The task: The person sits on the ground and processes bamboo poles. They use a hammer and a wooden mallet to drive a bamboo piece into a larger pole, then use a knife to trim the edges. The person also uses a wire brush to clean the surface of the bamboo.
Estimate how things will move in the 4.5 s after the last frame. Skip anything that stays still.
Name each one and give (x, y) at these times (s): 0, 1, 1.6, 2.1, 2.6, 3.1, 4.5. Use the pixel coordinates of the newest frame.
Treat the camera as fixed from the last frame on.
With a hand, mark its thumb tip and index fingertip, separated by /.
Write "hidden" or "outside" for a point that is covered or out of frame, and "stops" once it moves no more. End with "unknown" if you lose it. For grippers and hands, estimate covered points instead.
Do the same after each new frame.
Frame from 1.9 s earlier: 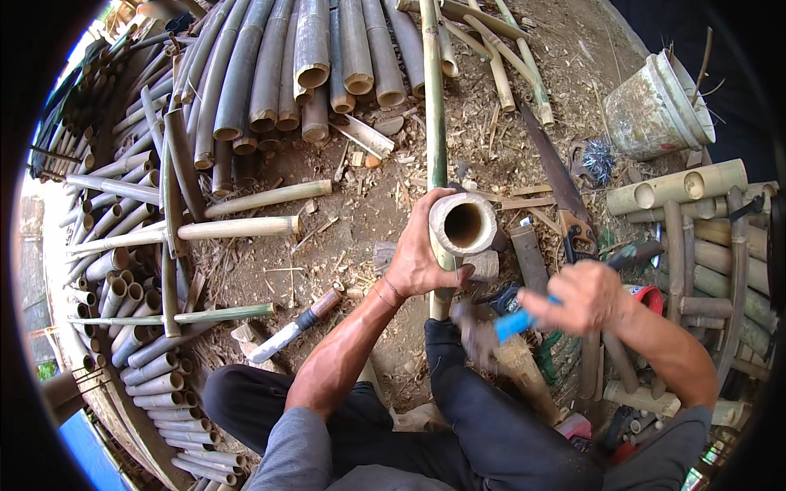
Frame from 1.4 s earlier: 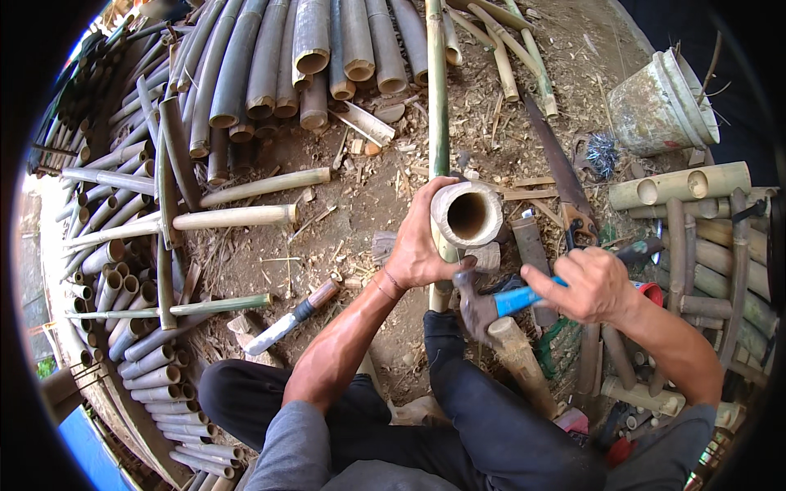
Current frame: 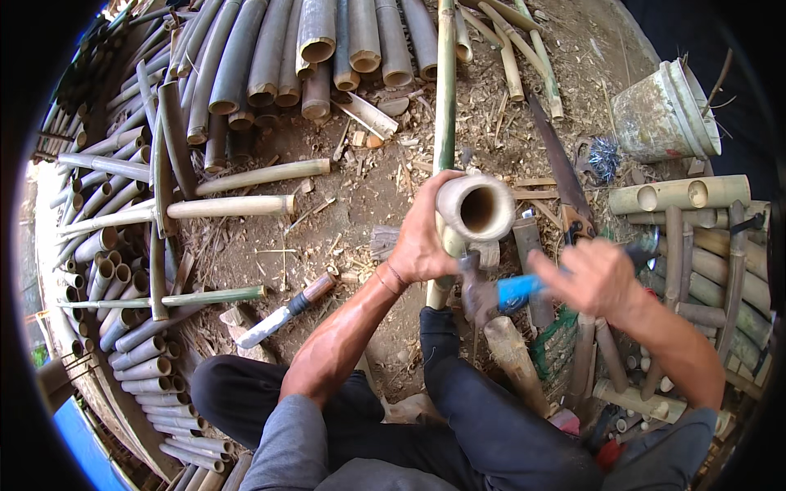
claw hammer with blue handle: (516, 290) (509, 284) (510, 278) (518, 258) (587, 322) (484, 368) (469, 364)
left hand: (473, 260)/(458, 178) (468, 254)/(455, 181) (473, 252)/(459, 173) (476, 252)/(460, 172) (472, 253)/(452, 172) (461, 281)/(443, 254) (405, 298)/(405, 292)
right hand: (543, 303)/(532, 284) (539, 300)/(533, 275) (530, 316)/(530, 280) (537, 295)/(536, 262) (540, 328)/(549, 294) (477, 371)/(486, 356) (478, 293)/(482, 288)

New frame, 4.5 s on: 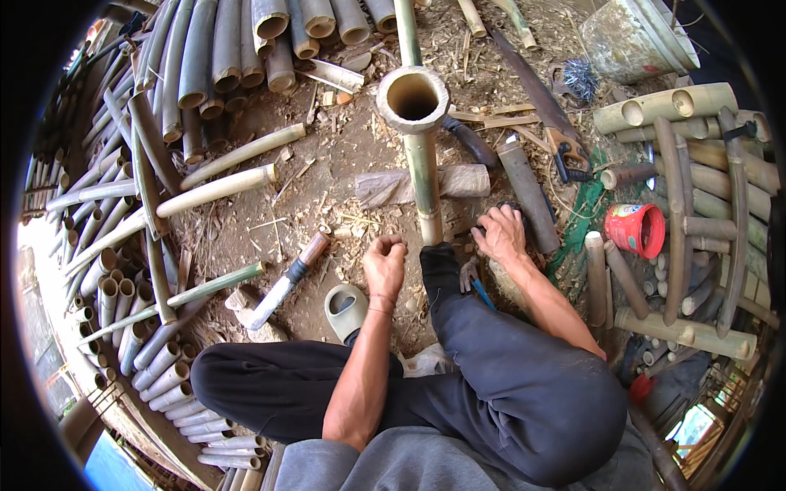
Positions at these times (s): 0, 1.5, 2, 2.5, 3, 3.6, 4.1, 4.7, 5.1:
claw hammer with blue handle: (481, 291) (481, 291) (481, 291) (476, 292) (499, 278) (505, 249) (440, 291) (437, 296) (441, 283)
left hand: (402, 243)/(401, 237) (440, 254)/(442, 250) (456, 246)/(456, 238) (404, 240)/(407, 239) (412, 244)/(409, 241) (429, 249)/(426, 246) stops
right hand: (478, 229)/(481, 223) (474, 233)/(479, 229) (463, 241)/(466, 235) (486, 284)/(497, 265) (512, 301)/(515, 288) (525, 282)/(525, 258) (503, 288)/(473, 275) stops

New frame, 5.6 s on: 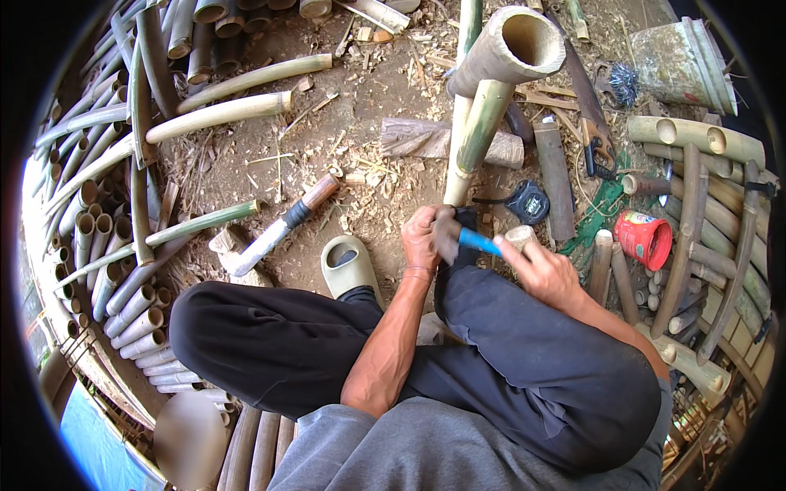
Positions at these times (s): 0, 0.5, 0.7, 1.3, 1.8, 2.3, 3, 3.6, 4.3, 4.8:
claw hammer with blue handle: (479, 243) (549, 252) (543, 264) (537, 228) (483, 295) (463, 236) (517, 275) (517, 239) (515, 269) (494, 254)
joined bamboo pole frame: (494, 92) (512, 96) (486, 93) (531, 101) (544, 103) (544, 105) (544, 106) (516, 97) (497, 94) (490, 92)
left hand: (447, 214)/(444, 209) (496, 166)/(485, 161) (489, 162)/(477, 169) (495, 166)/(486, 167) (519, 147)/(501, 146) (519, 126)/(502, 126) (521, 124)/(502, 117) (499, 125)/(476, 120) (480, 149)/(468, 151) (473, 165)/(452, 160)
right hand: (519, 267)/(498, 244) (548, 279)/(557, 254) (542, 288)/(551, 264) (546, 263)/(549, 242) (510, 315)/(501, 291) (480, 276)/(474, 244) (525, 293)/(525, 275) (522, 262)/(504, 255) (516, 284)/(517, 270) (519, 264)/(510, 244)

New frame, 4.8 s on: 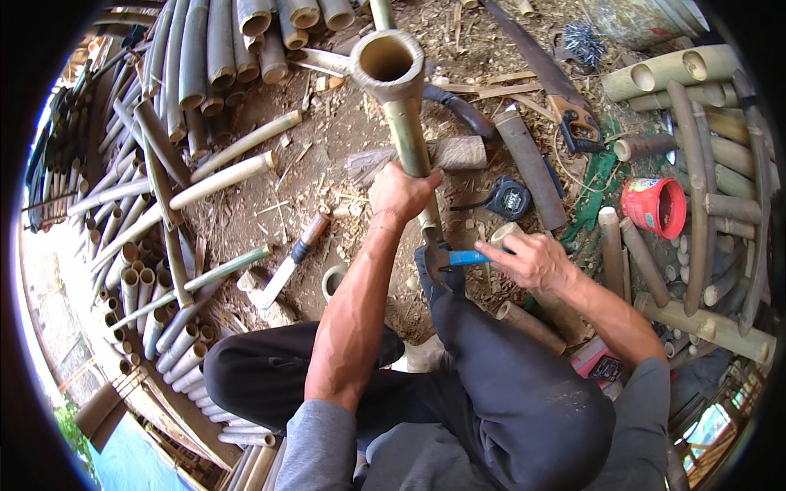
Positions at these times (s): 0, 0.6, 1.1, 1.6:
claw hammer with blue handle: (467, 258) (483, 249) (445, 273) (452, 262)
joined bamboo pole frame: (400, 110) (420, 105) (428, 104) (429, 101)
right hand: (498, 264)/(479, 245) (511, 253)/(489, 235) (487, 273)/(456, 258) (490, 266)/(461, 251)

